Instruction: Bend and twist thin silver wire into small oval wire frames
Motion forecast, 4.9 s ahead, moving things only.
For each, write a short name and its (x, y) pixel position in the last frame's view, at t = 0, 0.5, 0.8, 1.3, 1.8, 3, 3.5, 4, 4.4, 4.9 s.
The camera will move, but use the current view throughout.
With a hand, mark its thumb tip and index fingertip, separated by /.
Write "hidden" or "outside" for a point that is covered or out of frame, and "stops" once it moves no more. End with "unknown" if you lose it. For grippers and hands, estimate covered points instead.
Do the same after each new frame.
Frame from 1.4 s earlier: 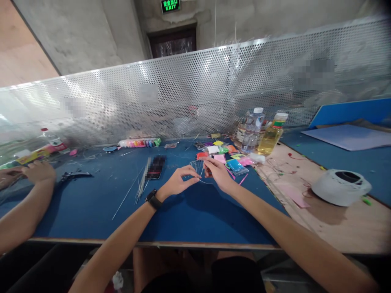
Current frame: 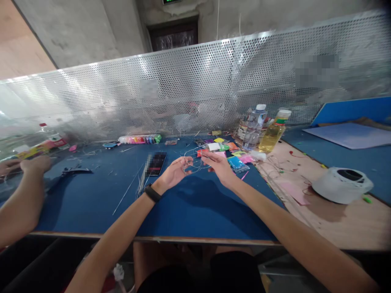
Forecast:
left hand: (185, 160)/(188, 163) (185, 159)/(188, 162) (185, 159)/(187, 162) (186, 156)/(184, 157) (188, 159)/(190, 154) (187, 160)/(185, 160) stops
right hand: (203, 159)/(201, 153) (203, 156)/(201, 155) (203, 157)/(201, 155) (205, 158)/(202, 157) (208, 156)/(206, 155) (204, 159)/(203, 158) (205, 159)/(205, 159) (204, 159)/(205, 160) (205, 159)/(205, 159) (203, 160)/(200, 156)

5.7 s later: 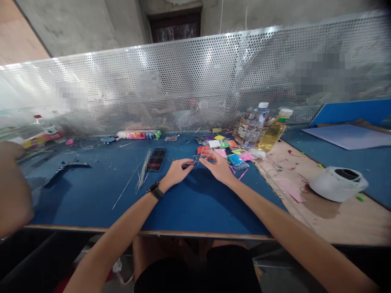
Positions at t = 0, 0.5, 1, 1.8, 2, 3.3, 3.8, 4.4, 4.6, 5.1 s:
oval silver wire frame: (197, 161) (197, 165) (197, 165) (199, 165) (198, 164) (202, 159) (199, 151) stops
short thin silver wire: hidden hidden (211, 174) (220, 171) (222, 170) hidden hidden hidden hidden hidden
left hand: (194, 166)/(197, 162) (191, 159)/(192, 159) (191, 160)/(194, 159) (193, 165)/(192, 165) (194, 162)/(192, 161) (193, 153)/(200, 150) (190, 148)/(195, 148) (186, 146)/(191, 149) stops
right hand: (201, 159)/(202, 153) (205, 160)/(205, 156) (203, 159)/(201, 161) (215, 154)/(214, 158) (215, 153)/(214, 156) (208, 157)/(203, 156) (208, 155)/(206, 152) (209, 151)/(204, 149) (210, 151)/(206, 149) (210, 150)/(208, 146)

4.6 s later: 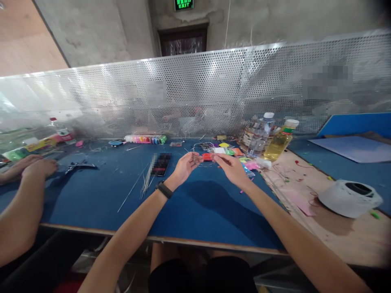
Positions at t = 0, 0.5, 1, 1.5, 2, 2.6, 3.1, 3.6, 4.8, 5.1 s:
oval silver wire frame: (203, 155) (204, 156) (195, 154) (202, 156) (203, 160) (204, 162) (204, 161) (206, 160) (202, 160) (201, 162)
left hand: (193, 153)/(197, 155) (193, 153)/(196, 157) (193, 154)/(195, 159) (193, 153)/(194, 160) (194, 154)/(199, 157) (195, 153)/(202, 160) (195, 153)/(206, 158) (206, 163)/(206, 158) (203, 158)/(205, 157) (197, 152)/(200, 157)
right hand: (216, 158)/(211, 156) (215, 158)/(214, 153) (217, 155)/(217, 149) (216, 156)/(214, 161) (214, 158)/(216, 167) (214, 158)/(214, 166) (216, 156)/(215, 151) (216, 155)/(215, 161) (213, 160)/(211, 160) (212, 162)/(211, 164)

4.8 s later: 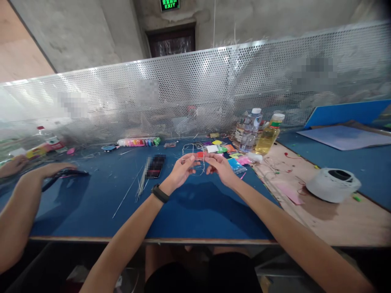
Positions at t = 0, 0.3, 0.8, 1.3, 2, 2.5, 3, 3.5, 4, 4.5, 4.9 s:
oval silver wire frame: (194, 159) (194, 161) (195, 163) (194, 163) (190, 163) (192, 162) (192, 162) (192, 160) (192, 159) (196, 167) (198, 180)
left hand: (195, 157)/(197, 155) (188, 151)/(193, 156) (190, 157)/(192, 159) (188, 153)/(192, 158) (185, 151)/(190, 158) (187, 153)/(193, 157) (187, 153)/(191, 157) (183, 156)/(191, 157) (182, 154)/(190, 154) (188, 162)/(193, 171) (196, 162)/(200, 166)

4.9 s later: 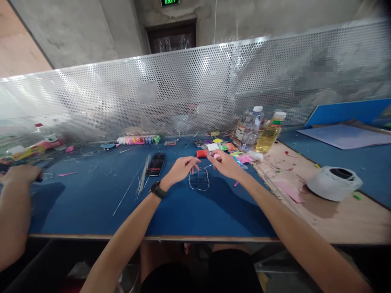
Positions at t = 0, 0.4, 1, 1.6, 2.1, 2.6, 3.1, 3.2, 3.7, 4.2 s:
short thin silver wire: (206, 167) (205, 162) (201, 154) (207, 156) (206, 159) (200, 158) (201, 158) (201, 157) (201, 160) (203, 161)
left hand: (197, 160)/(201, 164) (199, 157)/(205, 167) (189, 152)/(195, 155) (198, 163)/(204, 164) (195, 157)/(200, 163) (194, 156)/(195, 159) (193, 157)/(195, 159) (193, 157)/(194, 159) (197, 161)/(197, 166) (197, 161)/(198, 166)
right hand: (210, 157)/(210, 158) (207, 161)/(209, 160) (209, 155)/(208, 168) (210, 155)/(212, 164) (208, 160)/(210, 165) (208, 160)/(206, 165) (209, 155)/(208, 166) (209, 155)/(209, 166) (204, 155)/(212, 167) (205, 158)/(217, 165)

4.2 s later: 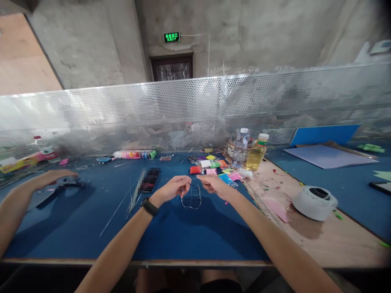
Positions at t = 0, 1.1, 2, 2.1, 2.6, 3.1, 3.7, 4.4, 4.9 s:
right hand: (197, 175)/(208, 182) (196, 177)/(199, 184) (196, 180)/(196, 183) (196, 179)/(197, 183) (201, 173)/(203, 180) (200, 174)/(201, 178) (198, 176)/(199, 179) (198, 180)/(194, 174) (197, 178)/(195, 179)

